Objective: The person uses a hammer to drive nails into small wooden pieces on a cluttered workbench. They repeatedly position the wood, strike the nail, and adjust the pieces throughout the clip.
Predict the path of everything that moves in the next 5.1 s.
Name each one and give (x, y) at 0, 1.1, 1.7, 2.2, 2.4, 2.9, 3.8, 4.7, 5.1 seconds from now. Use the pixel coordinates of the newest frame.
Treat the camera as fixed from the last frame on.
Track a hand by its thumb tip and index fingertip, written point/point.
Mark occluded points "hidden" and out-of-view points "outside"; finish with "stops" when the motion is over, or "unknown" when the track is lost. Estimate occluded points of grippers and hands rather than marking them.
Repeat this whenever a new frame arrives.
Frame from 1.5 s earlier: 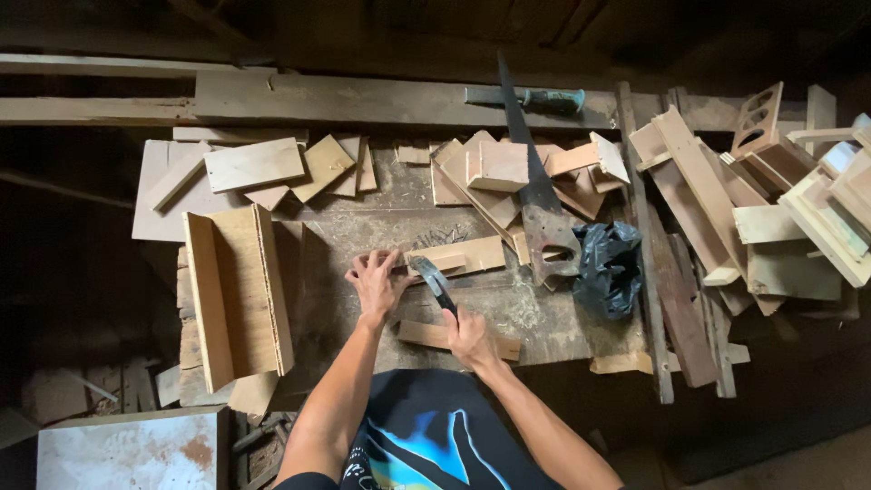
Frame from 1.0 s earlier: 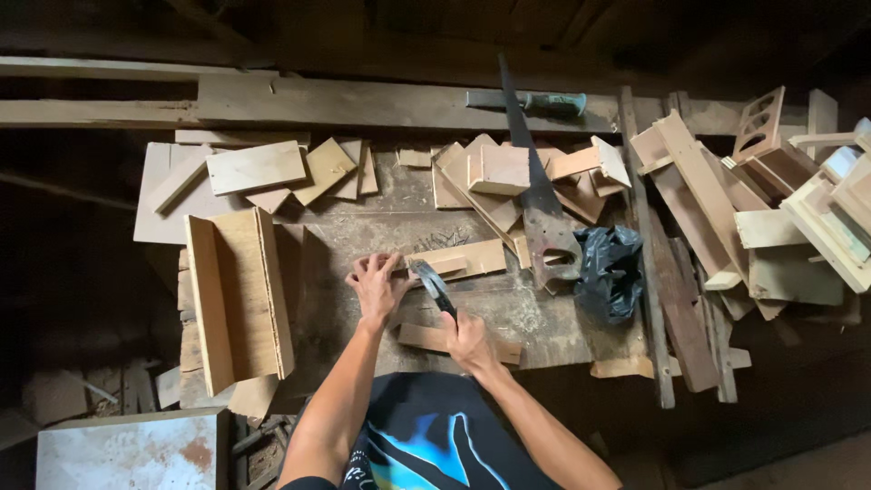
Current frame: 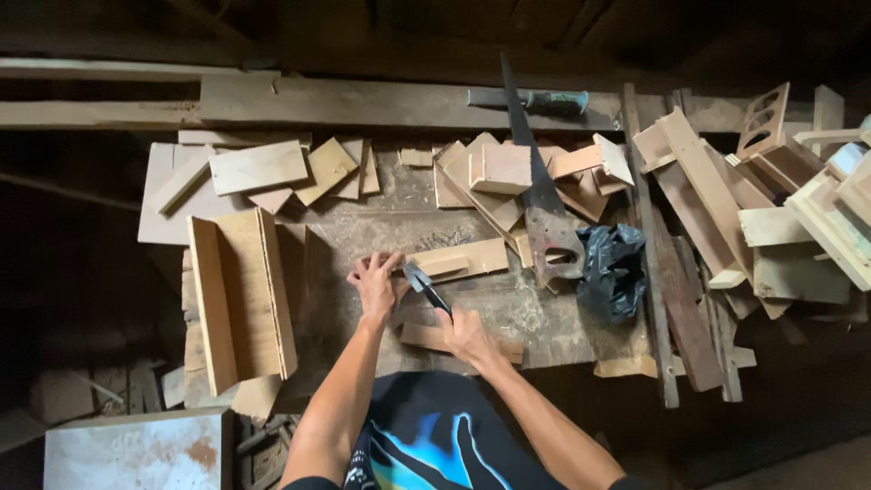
right hand: (438, 316)/(448, 322) (446, 313)/(456, 323) (455, 310)/(463, 323) (441, 312)/(449, 327) stops

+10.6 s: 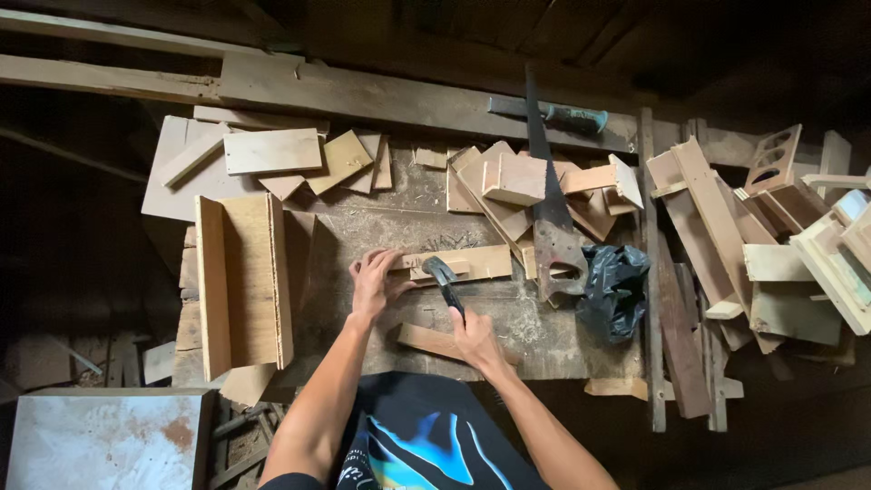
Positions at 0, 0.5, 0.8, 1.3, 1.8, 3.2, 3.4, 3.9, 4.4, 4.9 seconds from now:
claw hammer with black handle: (449, 294) (444, 295) (443, 297) (440, 298) (445, 296) (491, 300) (489, 301) (483, 306) (459, 328) (461, 332)
small narrow wood strip: (441, 269) (444, 270) (445, 269) (444, 269) (444, 269) (422, 255) (438, 290) (439, 311) stops
left hand: (412, 285)/(400, 251) (410, 285)/(400, 256) (412, 284)/(400, 255) (410, 283)/(400, 253) (410, 283)/(400, 254) (410, 272)/(418, 269) (413, 298)/(414, 287) (410, 311)/(412, 305) (412, 310)/(413, 301) (417, 319)/(412, 308)
right hand: (453, 310)/(459, 323) (449, 312)/(453, 322) (447, 314)/(454, 321) (445, 315)/(450, 322) (448, 314)/(457, 322) (492, 308)/(483, 329) (491, 311)/(483, 332) (484, 318)/(480, 339) (466, 337)/(470, 352) (470, 346)/(477, 363)

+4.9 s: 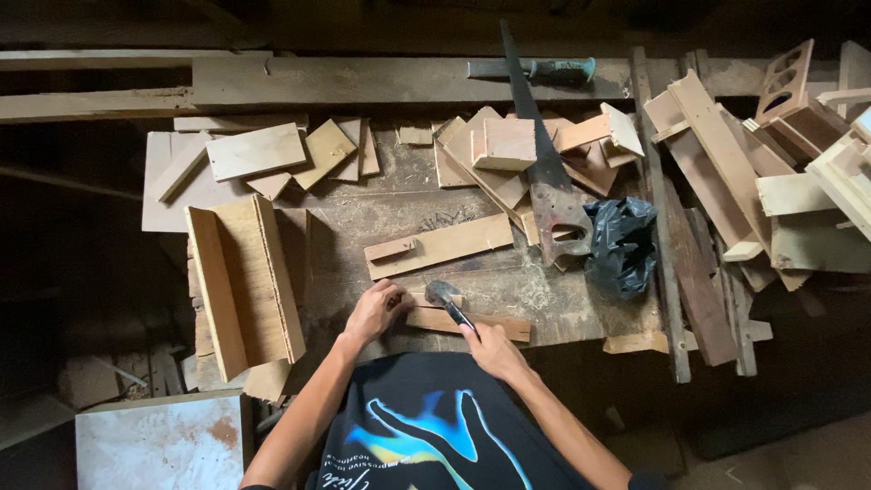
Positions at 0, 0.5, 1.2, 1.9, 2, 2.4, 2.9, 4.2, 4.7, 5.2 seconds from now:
claw hammer with black handle: (456, 313) (454, 275) (454, 278) (454, 272) (449, 268) (459, 272) (505, 280) (476, 273) (485, 219) (498, 189)
long plank with small attached block: (440, 245) (440, 245) (440, 245) (440, 245) (440, 245) (440, 245) (440, 245) (442, 234) (481, 182) (492, 152)
small narrow wood strip: (431, 298) (429, 302) (437, 264) (436, 271) (439, 277) (435, 282) hidden (428, 273) stops
pale rectangular wooden board: (256, 151) (256, 151) (256, 151) (256, 151) (260, 166) (264, 181) (431, 273) (439, 289) stops
left hand: (409, 304)/(404, 293) (400, 310)/(409, 296) (412, 297)/(396, 279) (337, 203)/(330, 171) (305, 191)/(303, 148) (254, 171)/(268, 143) (449, 304)/(436, 263) (407, 274)/(406, 238) (443, 222)/(449, 174) (462, 177)/(474, 138)
right hand: (464, 326)/(476, 342) (456, 292)/(465, 287) (454, 293)/(463, 294) (455, 288)/(468, 293) (450, 283)/(462, 289) (458, 288)/(470, 298) (497, 291)/(503, 303) (474, 283)/(480, 300) (479, 222)/(481, 238) (490, 194)/(492, 212)

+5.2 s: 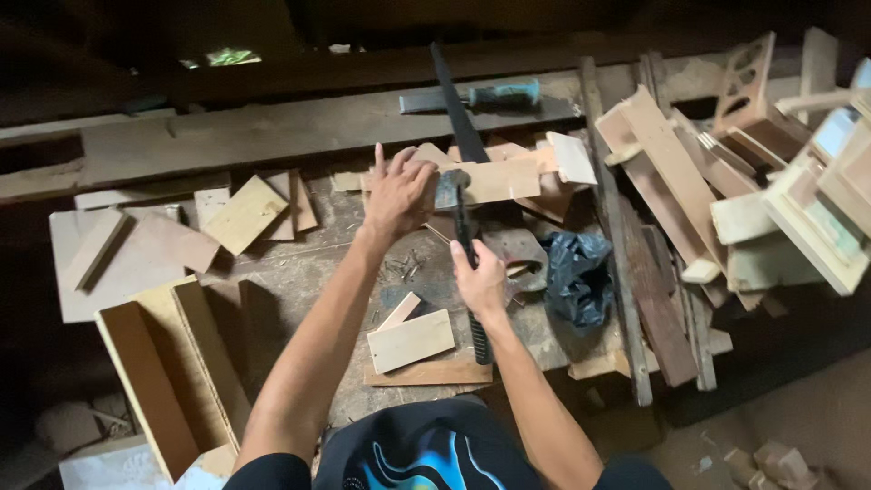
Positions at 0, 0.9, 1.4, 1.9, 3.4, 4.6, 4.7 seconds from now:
claw hammer with black handle: (464, 237) (428, 275) (408, 273) (378, 268) (436, 293) (397, 279) (392, 281)
yellowish wooden board: (246, 214) (265, 202) (322, 199) (349, 195) stops
pinkish wooden board: (178, 241) (178, 241) (178, 241) (166, 231) (392, 294) (380, 299) (384, 296)
left hand: (425, 210)/(434, 166) (270, 214)/(237, 194) (356, 215)/(304, 199) (212, 226)/(144, 234) (410, 329)/(390, 294) (370, 296)/(345, 265) (383, 299)/(380, 286)
right hand: (455, 245)/(459, 262) (422, 287)/(431, 299) (401, 283)/(411, 299) (368, 280)/(381, 291) (431, 306)/(441, 284) (398, 294)/(401, 280) (398, 292)/(397, 284)

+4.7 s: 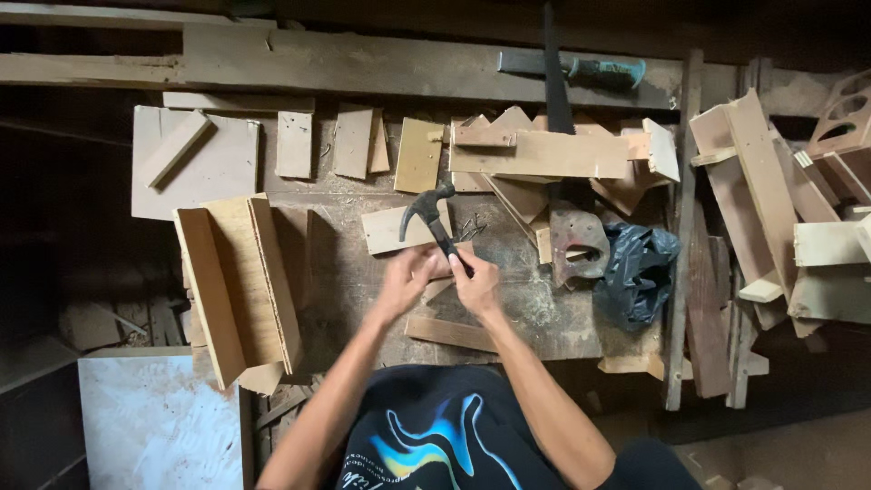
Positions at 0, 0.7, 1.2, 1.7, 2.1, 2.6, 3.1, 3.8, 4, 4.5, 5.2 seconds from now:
claw hammer with black handle: (448, 246) (416, 280) (424, 286) (476, 265) (497, 262) (474, 262) (481, 263) (500, 267) (498, 272) (487, 276) (510, 264)
pale rectangular wooden board: (406, 226) (406, 226) (406, 226) (406, 226) (394, 225) (478, 247) (455, 234) (419, 234) (432, 237) stops
pinkish wooden board: (438, 260) (451, 267) (534, 272) stops
left hand: (435, 262)/(432, 250) (417, 273)/(424, 265) (426, 278)/(431, 267) (409, 259)/(398, 227) (415, 249)/(370, 218) (466, 274)/(453, 235) (460, 260)/(433, 223) (410, 257)/(404, 214) (428, 264)/(422, 211) (429, 263)/(420, 218) (496, 290)/(491, 259)
right hand: (453, 259)/(451, 250) (443, 267)/(482, 246) (462, 292)/(472, 273) (472, 277)/(483, 285) (492, 275)/(498, 282) (478, 279)/(476, 293) (480, 280)/(478, 293) (496, 283)/(495, 293) (493, 289)/(492, 299) (483, 294)/(487, 305) (507, 277)/(503, 287)

